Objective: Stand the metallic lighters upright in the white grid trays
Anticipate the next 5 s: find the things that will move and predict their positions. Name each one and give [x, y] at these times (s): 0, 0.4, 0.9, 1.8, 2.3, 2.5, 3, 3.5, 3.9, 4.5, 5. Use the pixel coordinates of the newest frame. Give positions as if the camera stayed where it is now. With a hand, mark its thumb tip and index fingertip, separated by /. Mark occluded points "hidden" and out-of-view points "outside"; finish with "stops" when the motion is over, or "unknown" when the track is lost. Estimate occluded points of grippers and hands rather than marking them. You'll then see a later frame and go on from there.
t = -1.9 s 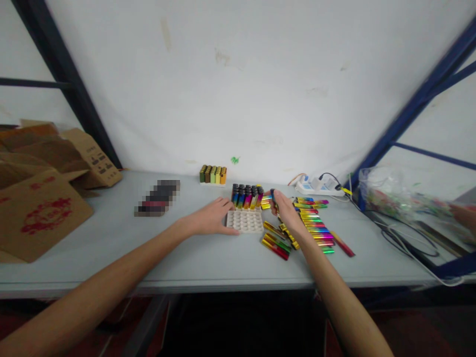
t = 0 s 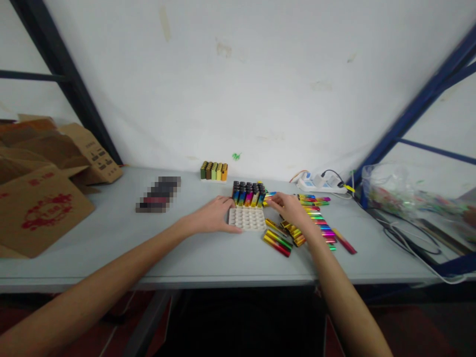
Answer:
silver and gold metallic lighter: hidden [271, 218] [279, 195] [273, 194] [272, 197] [265, 197] [243, 198] [239, 200] stops
silver and gold metallic lighter: hidden hidden hidden hidden hidden hidden hidden hidden hidden [283, 202] [279, 191]
right hand: [267, 202]/[270, 205] [269, 223]/[273, 220] [271, 197]/[271, 196] [267, 189]/[276, 206] [266, 193]/[273, 207] [262, 193]/[265, 202] [243, 195]/[249, 201] [238, 199]/[241, 204] [240, 202]/[244, 206] [278, 204]/[275, 200] [280, 193]/[276, 191]

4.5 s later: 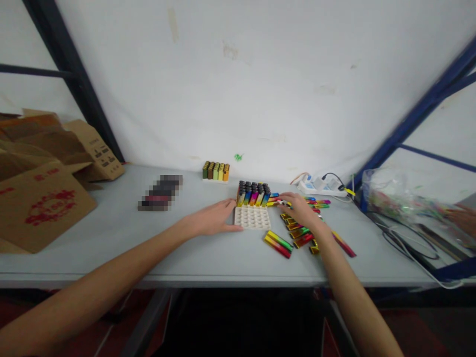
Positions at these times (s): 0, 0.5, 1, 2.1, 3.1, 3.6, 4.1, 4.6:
silver and gold metallic lighter: [283, 203] [280, 193] [281, 201] [269, 202] [247, 200] stops
right hand: [279, 205]/[275, 201] [281, 195]/[277, 193] [276, 195]/[285, 204] [264, 201]/[273, 212] [247, 199]/[251, 204] [251, 207]/[256, 211] [283, 250]/[283, 239] [330, 242]/[324, 231]

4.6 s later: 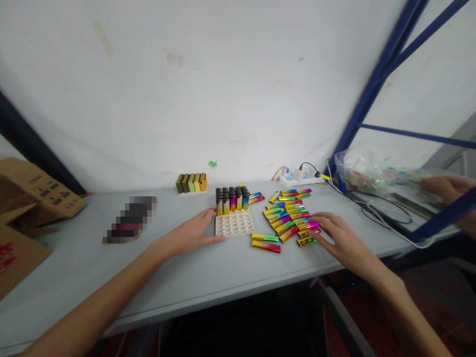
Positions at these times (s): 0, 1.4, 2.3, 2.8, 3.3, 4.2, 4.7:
red and gold metallic lighter: hidden [283, 202] [248, 206] [244, 205] [249, 207] [234, 207] [233, 208]
right hand: [313, 232]/[306, 222] [276, 205]/[279, 204] [239, 207]/[243, 207] [239, 199]/[241, 208] [242, 203]/[253, 213] [236, 205]/[237, 204] [236, 206]/[241, 210]

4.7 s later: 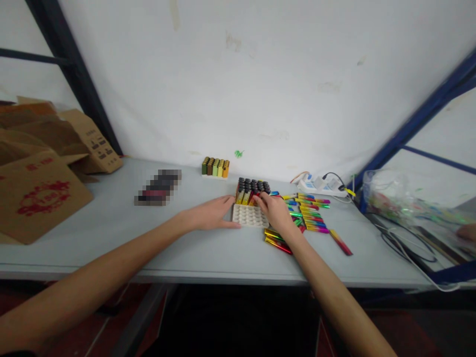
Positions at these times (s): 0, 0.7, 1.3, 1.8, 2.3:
rainbow metallic lighter: hidden hidden [304, 202] [296, 191] [291, 191]
right hand: [255, 198]/[258, 203] [301, 203]/[303, 199] [298, 204]/[306, 196] [296, 185]/[289, 189] [281, 189]/[282, 187]

